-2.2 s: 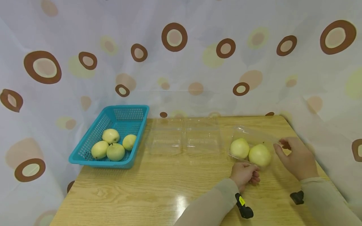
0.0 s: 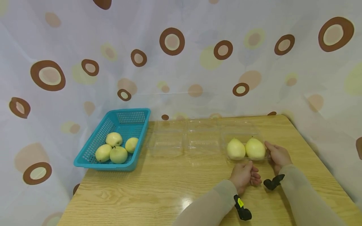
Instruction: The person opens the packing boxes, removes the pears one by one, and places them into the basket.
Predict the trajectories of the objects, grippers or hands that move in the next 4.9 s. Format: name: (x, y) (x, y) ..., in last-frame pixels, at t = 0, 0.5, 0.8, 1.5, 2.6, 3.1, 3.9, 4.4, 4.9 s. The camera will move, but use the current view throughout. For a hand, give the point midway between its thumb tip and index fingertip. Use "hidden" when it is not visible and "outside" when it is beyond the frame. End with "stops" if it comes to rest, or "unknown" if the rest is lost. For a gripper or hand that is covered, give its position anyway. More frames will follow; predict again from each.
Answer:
pale yellow pear: (236, 149) (236, 149) (236, 149) (241, 147) (241, 148) (242, 144) (226, 130) (204, 125) (178, 121)
left hand: (256, 164) (262, 166) (258, 153) (247, 145) (245, 150) (247, 144) (233, 128) (211, 123) (187, 118)

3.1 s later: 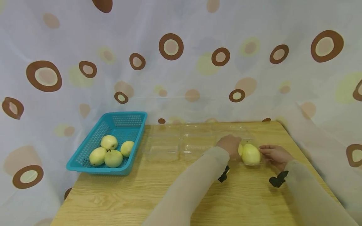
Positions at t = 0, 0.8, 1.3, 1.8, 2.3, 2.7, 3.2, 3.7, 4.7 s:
pale yellow pear: (238, 149) (223, 135) (201, 129) (175, 125) (156, 123) (136, 124) (120, 133) (117, 140) (117, 138)
left hand: (242, 149) (229, 133) (208, 128) (184, 123) (164, 117) (144, 117) (128, 126) (126, 133) (128, 135)

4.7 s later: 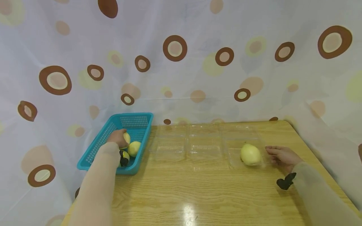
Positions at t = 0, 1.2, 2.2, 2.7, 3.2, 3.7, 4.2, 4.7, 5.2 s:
left hand: (134, 136) (136, 134) (168, 122) (197, 126) (226, 133) (245, 141) (249, 142) (249, 145) (252, 151)

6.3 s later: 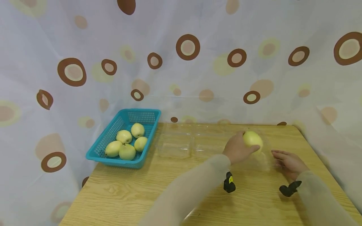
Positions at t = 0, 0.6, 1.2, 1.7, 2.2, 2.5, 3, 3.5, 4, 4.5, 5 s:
large yellow pear with stem: (252, 142) (231, 133) (207, 130) (185, 125) (164, 122) (152, 123) (133, 126) (131, 132) (130, 134) (128, 135) (128, 137)
left hand: (254, 137) (233, 128) (209, 124) (188, 120) (167, 118) (156, 118) (139, 121) (137, 127) (136, 129) (134, 131) (134, 134)

